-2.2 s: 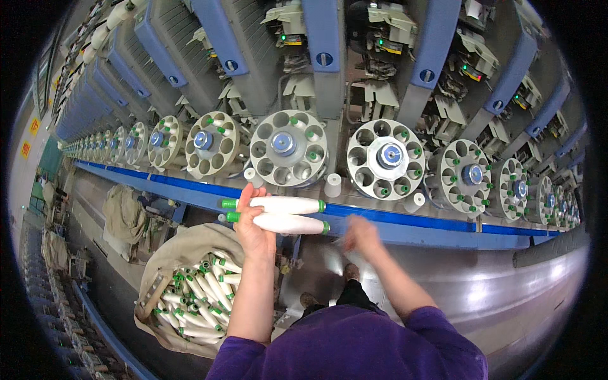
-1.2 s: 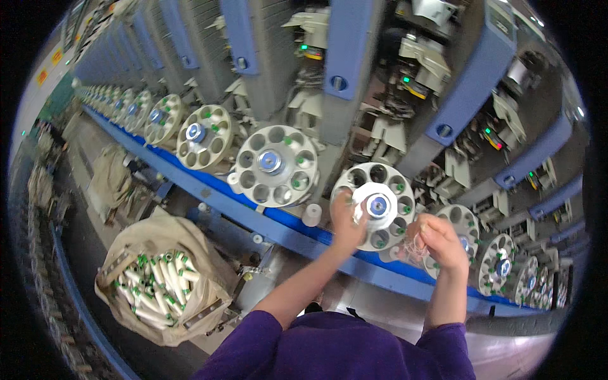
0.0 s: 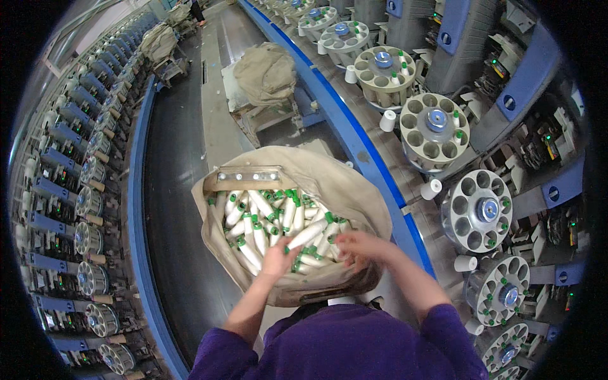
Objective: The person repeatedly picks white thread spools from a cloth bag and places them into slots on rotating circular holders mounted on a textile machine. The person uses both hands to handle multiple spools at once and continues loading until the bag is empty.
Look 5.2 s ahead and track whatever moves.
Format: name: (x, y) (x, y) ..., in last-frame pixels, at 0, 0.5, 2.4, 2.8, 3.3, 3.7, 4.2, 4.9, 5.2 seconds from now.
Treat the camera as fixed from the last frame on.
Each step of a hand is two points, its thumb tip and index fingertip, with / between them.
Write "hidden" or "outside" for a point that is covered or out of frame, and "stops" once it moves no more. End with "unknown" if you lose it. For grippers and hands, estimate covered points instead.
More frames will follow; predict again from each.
cloth bag of spools: (290, 223) (289, 218) (285, 125) stops
bunch of white thread spools: hidden hidden (327, 259) (391, 244) (491, 221) (488, 215) (473, 210) (471, 224) (478, 230)
cart with folded beige sack: (263, 84) (260, 80) (263, 70) stops
left hand: (298, 248)/(290, 241) (287, 196)/(290, 194) (340, 226)/(348, 219) (409, 216)/(415, 208) (495, 172)/(495, 174) (494, 172)/(490, 169) (479, 168)/(478, 171) (475, 210)/(472, 199) (478, 227)/(480, 210)
right hand: (346, 238)/(343, 235) (341, 198)/(347, 188) (352, 222)/(357, 217) (383, 268)/(387, 249) (480, 270)/(464, 285) (501, 319)/(501, 303) (480, 275)/(476, 268) (500, 284)/(489, 284) (504, 291)/(495, 290)

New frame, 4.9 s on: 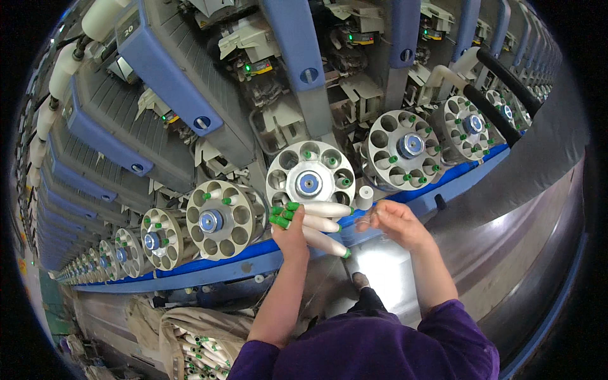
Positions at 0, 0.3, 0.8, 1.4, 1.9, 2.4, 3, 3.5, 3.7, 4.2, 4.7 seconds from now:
bunch of white thread spools: (312, 224) (317, 227) (288, 222) (206, 263) (193, 272) (206, 249) (252, 190) (261, 191) (261, 191) (278, 183) (286, 193)
left hand: (301, 208)/(289, 205) (317, 215)/(300, 204) (303, 216)/(297, 211) (178, 256)/(168, 238) (170, 268)/(164, 252) (167, 249)/(172, 234) (267, 179)/(267, 179) (326, 200)/(334, 209) (286, 195)/(296, 212) (294, 189)/(290, 180) (309, 229)/(308, 217)
right hand: (385, 212)/(380, 227) (393, 215)/(387, 230) (375, 206)/(372, 220) (358, 193)/(358, 208) (316, 203)/(313, 205) (332, 149)/(330, 156) (290, 208)/(294, 211) (298, 146)/(300, 154) (287, 201)/(287, 207) (314, 152)/(315, 150) (284, 190)/(304, 192)

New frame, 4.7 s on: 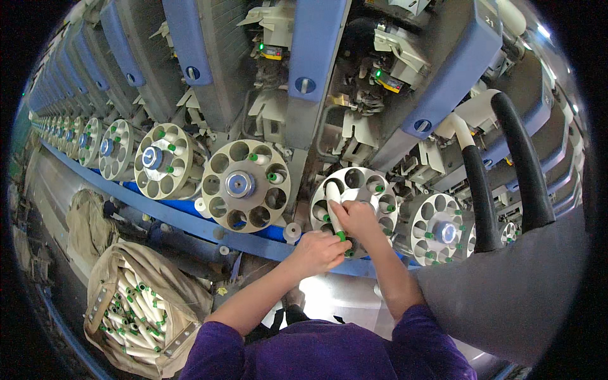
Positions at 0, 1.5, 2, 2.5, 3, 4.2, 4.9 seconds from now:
cloth bag of spools: (143, 309) (143, 309) (143, 309) (143, 309) (131, 317) (94, 298) (94, 298)
bunch of white thread spools: (334, 207) (331, 227) (331, 227) hidden hidden hidden hidden
bunch of white thread spools: hidden hidden hidden hidden hidden (109, 300) (91, 302)
cart with folded beige sack: (91, 223) (91, 223) (91, 223) (91, 223) (89, 238) (68, 230) (68, 230)
left hand: (341, 255)/(348, 245) (277, 331)/(273, 320) (278, 318)/(272, 308) (248, 319)/(243, 313) (121, 344)/(122, 343) (112, 299)/(112, 292) (86, 293)/(87, 288)
right hand: (333, 203)/(345, 214) (374, 264)/(380, 258) (397, 214)/(394, 224) (276, 224)/(284, 215) (156, 323)/(157, 318) (135, 294)/(143, 283) (180, 327)/(186, 312)

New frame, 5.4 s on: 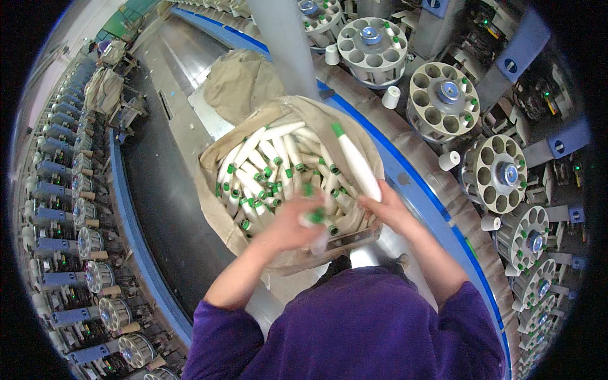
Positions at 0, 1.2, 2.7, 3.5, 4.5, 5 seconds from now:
bunch of white thread spools: (313, 220) (514, 169) (487, 163) (519, 196) (473, 142) (461, 143)
left hand: (322, 227)/(320, 210) (524, 130)/(518, 130) (492, 125)/(487, 125) (519, 208)/(522, 201) (470, 117)/(468, 101) (457, 119)/(454, 105)
right hand: (357, 201)/(362, 191) (520, 202)/(508, 209) (525, 274)/(525, 270) (543, 242)/(536, 244) (487, 192)/(479, 192) (471, 190)/(468, 193)

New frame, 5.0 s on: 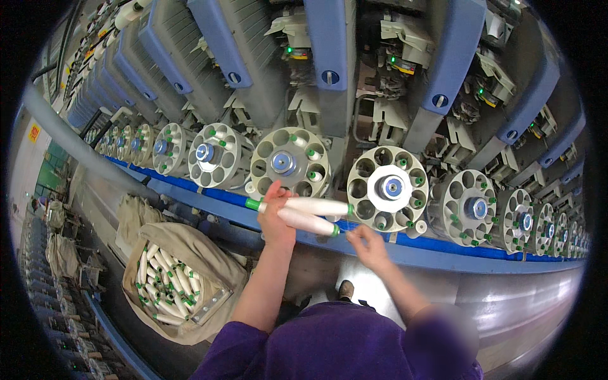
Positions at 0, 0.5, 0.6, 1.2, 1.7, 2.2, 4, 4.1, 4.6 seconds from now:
bunch of white thread spools: (304, 214) (314, 207) (313, 206) (316, 201) (308, 208) (324, 231) (362, 200) (362, 200) hidden
left hand: (282, 199)/(280, 181) (282, 194)/(284, 172) (282, 195)/(284, 173) (281, 193)/(284, 170) (279, 201)/(282, 177) (297, 197)/(309, 181) (345, 190)/(344, 171) (348, 197)/(347, 175) (385, 176)/(382, 172)
right hand: (355, 236)/(356, 238) (373, 223)/(354, 214) (339, 229)/(325, 223) (394, 193)/(380, 214) (443, 186)/(437, 195) (341, 264)/(346, 279) (397, 182)/(398, 180) (401, 180)/(401, 177) (396, 163)/(385, 171)

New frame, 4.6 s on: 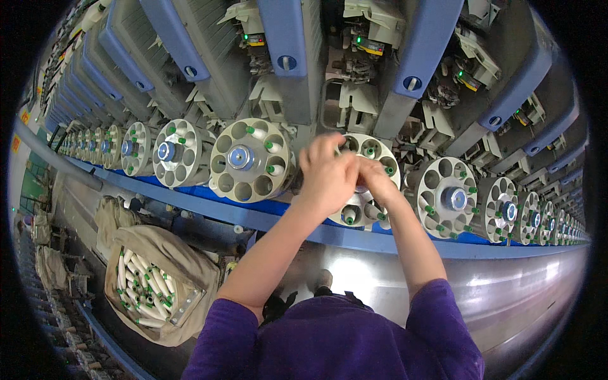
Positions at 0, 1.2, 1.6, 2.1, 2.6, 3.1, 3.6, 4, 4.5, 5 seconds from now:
cloth bag of spools: (157, 283) (143, 292) (150, 288) (150, 288) (144, 290) (124, 290) stops
bunch of white thread spools: hidden hidden hidden hidden hidden (155, 267) (147, 307) (107, 368) (132, 322) (146, 288)
cart with folded beige sack: (114, 218) (96, 243) (102, 237) stops
left hand: (348, 169)/(345, 164) (145, 321)/(145, 321) (136, 291)/(137, 290) (149, 268)/(148, 263) (148, 262)/(146, 256) (156, 269)/(157, 264) (150, 311)/(151, 302) (91, 367)/(89, 358) (123, 312)/(122, 304) (130, 264)/(136, 254)
right hand: (360, 154)/(350, 162) (181, 287)/(182, 283) (156, 269)/(157, 262) (151, 265)/(155, 261) (159, 229)/(165, 226) (162, 290)/(174, 287) (187, 298)/(190, 272) (168, 280)/(175, 271) (127, 295)/(129, 288) (168, 284)/(177, 272)

